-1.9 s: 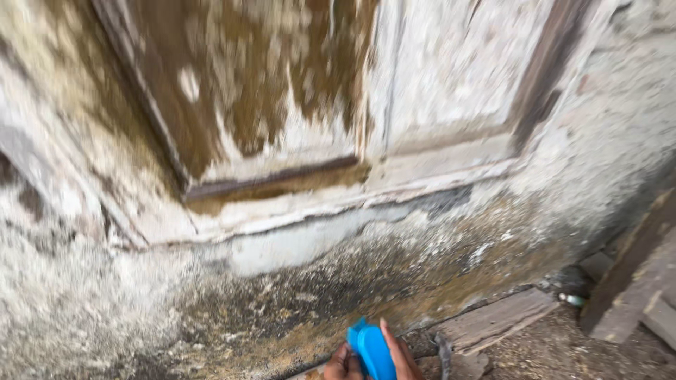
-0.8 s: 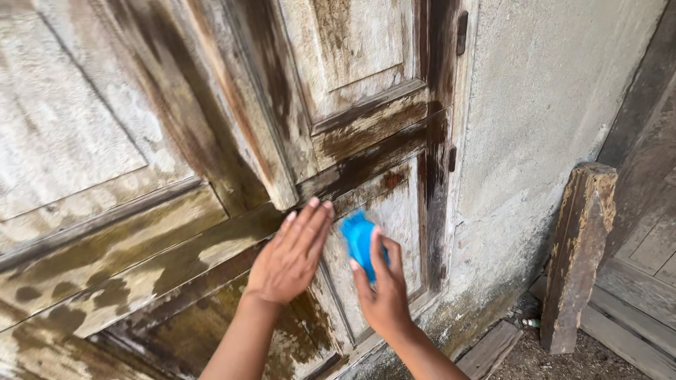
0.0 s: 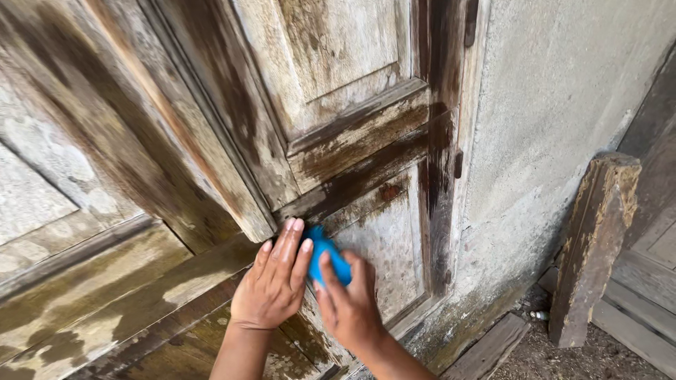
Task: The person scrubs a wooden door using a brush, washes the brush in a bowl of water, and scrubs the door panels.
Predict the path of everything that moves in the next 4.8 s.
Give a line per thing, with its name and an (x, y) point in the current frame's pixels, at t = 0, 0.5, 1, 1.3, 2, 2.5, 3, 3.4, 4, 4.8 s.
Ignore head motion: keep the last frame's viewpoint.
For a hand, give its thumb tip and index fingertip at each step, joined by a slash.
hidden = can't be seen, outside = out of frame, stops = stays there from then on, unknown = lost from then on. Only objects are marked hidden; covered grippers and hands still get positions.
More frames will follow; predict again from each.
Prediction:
blue scrub brush: (327, 262) (349, 317) (329, 280) (349, 308) (381, 277) (365, 273) (349, 274) (367, 308) (390, 251) (406, 248)
left hand: (302, 268)/(308, 236) (300, 265)/(315, 229) (305, 261)/(313, 225) (300, 264)/(312, 223) (300, 267)/(315, 232) (299, 268)/(313, 229) (335, 301)/(345, 266) (352, 339)/(357, 301) (382, 282)/(384, 253) (399, 281)/(404, 252)
right hand: (324, 286)/(330, 251) (343, 339)/(343, 309) (322, 299)/(324, 269) (344, 323)/(348, 293) (373, 285)/(385, 259) (360, 291)/(355, 270) (353, 301)/(355, 298) (382, 328)/(369, 328) (405, 276)/(396, 268) (413, 274)/(410, 269)

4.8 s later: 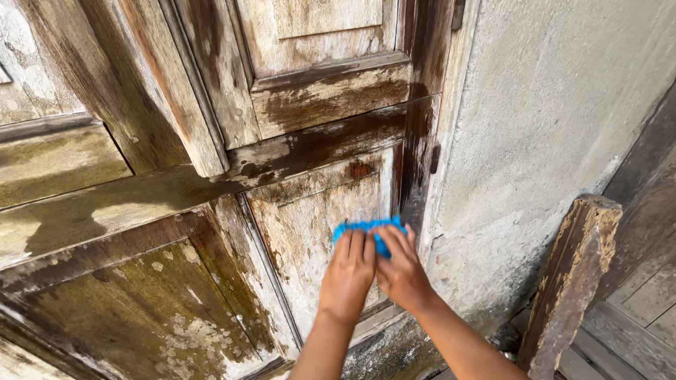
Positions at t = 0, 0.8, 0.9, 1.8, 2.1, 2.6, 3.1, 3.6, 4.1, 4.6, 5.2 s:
blue scrub brush: (370, 234) (412, 207) (405, 233) (411, 243) (408, 281) (420, 235) (402, 321) (401, 204) (387, 291) (376, 240) (362, 248)
left hand: (357, 265)/(365, 236) (400, 236)/(409, 212) (398, 257)/(406, 235) (404, 266)/(410, 243) (400, 301)/(405, 278) (416, 262)/(422, 237) (395, 342)/(401, 319) (392, 225)/(409, 200) (377, 304)/(390, 285) (359, 264)/(378, 232) (345, 281)/(351, 250)
right hand: (373, 263)/(371, 257) (419, 239)/(413, 229) (410, 261)/(406, 252) (408, 270)/(410, 258) (411, 304)/(411, 294) (419, 266)/(422, 249) (409, 340)/(407, 332) (394, 233)/(404, 218) (380, 318)/(384, 301) (373, 263)/(375, 257) (372, 269)/(356, 262)

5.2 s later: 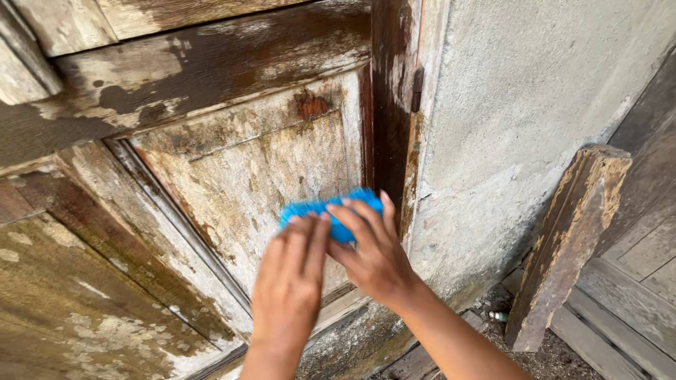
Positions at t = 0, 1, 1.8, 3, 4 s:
blue scrub brush: (333, 216) (288, 241) (263, 259) (369, 278) (354, 286)
left hand: (310, 258)/(315, 220) (267, 281)/(267, 239) (234, 298)/(234, 253) (365, 296)/(362, 274) (347, 311)/(346, 288)
right hand: (346, 242)/(327, 234) (293, 264)/(279, 256) (264, 283)/(253, 272) (381, 302)/(369, 292) (364, 305)/(363, 308)

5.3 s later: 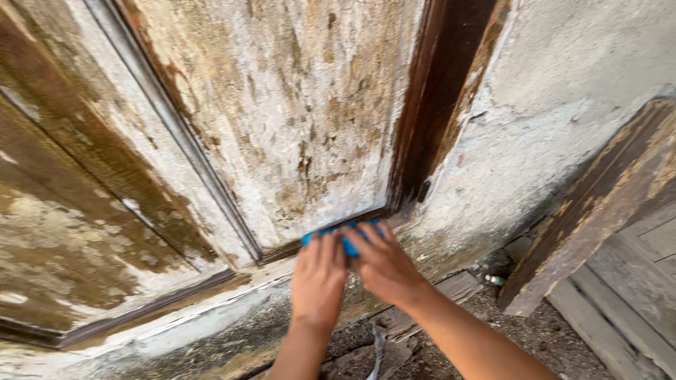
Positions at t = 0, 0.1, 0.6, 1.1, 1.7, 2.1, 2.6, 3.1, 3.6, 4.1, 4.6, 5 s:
blue scrub brush: (343, 239) (369, 230) (383, 238) (331, 268) (367, 256) (408, 226) (413, 226) (323, 295) (291, 278) (307, 256) (270, 289) (226, 285)
left hand: (330, 267)/(332, 237) (354, 248)/(362, 223) (377, 263)/(384, 237) (304, 289)/(324, 253) (321, 231)/(345, 189) (306, 230)/(346, 193) (307, 225)/(350, 190) (317, 219)/(353, 184) (208, 311)/(244, 265) (207, 331)/(220, 278) (254, 321)/(266, 277) (236, 315)/(245, 282)
right hand: (357, 263)/(349, 263) (385, 255)/(377, 251) (370, 266)/(375, 247) (324, 297)/(325, 270) (360, 264)/(399, 245) (402, 231)/(442, 220) (407, 229)/(437, 218) (314, 311)/(337, 284) (273, 293)/(297, 270) (295, 266)/(329, 244) (264, 315)/(281, 283) (216, 308)/(232, 282)

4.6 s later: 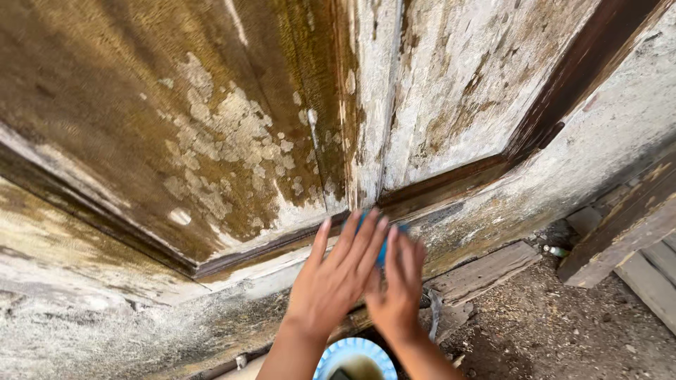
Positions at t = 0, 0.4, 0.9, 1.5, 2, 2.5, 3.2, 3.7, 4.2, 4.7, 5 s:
blue scrub brush: (380, 239) (332, 231) (203, 289) (350, 240) (309, 232) (249, 256) (28, 253) (195, 312) (165, 306) outside (155, 160)
left hand: (359, 270)/(377, 225) (343, 262)/(353, 229) (185, 333)/(189, 288) (333, 274)/(338, 254) (286, 261)/(285, 247) (227, 296)/(220, 267) (8, 298)/outside (181, 341)/(170, 315) (134, 348)/(124, 308) outside (123, 208)/(93, 158)
right hand: (371, 265)/(397, 233) (321, 253)/(341, 228) (207, 313)/(202, 290) (358, 277)/(347, 258) (316, 258)/(294, 237) (274, 271)/(228, 267) (64, 285)/outside (209, 335)/(174, 324) (183, 329)/(146, 312) (118, 113)/(12, 51) (188, 197)/(121, 173)

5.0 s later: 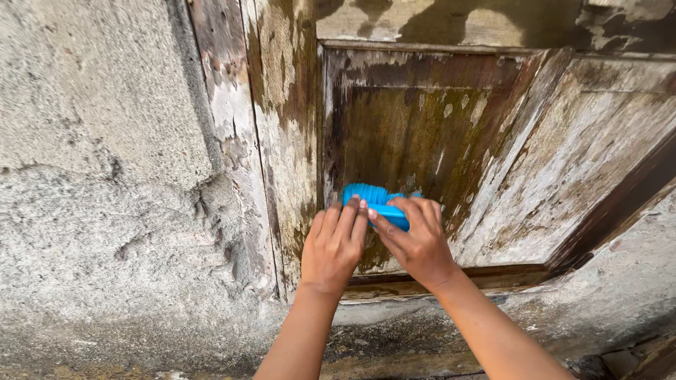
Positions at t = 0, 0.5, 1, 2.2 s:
blue scrub brush: (382, 209) (371, 275) (439, 185) (412, 263)
left hand: (357, 227)/(359, 201) (351, 290)/(352, 273) (411, 203)/(418, 176) (386, 287)/(389, 268)
right hand: (380, 231)/(370, 211) (372, 293)/(359, 275) (434, 215)/(430, 188) (409, 289)/(404, 270)

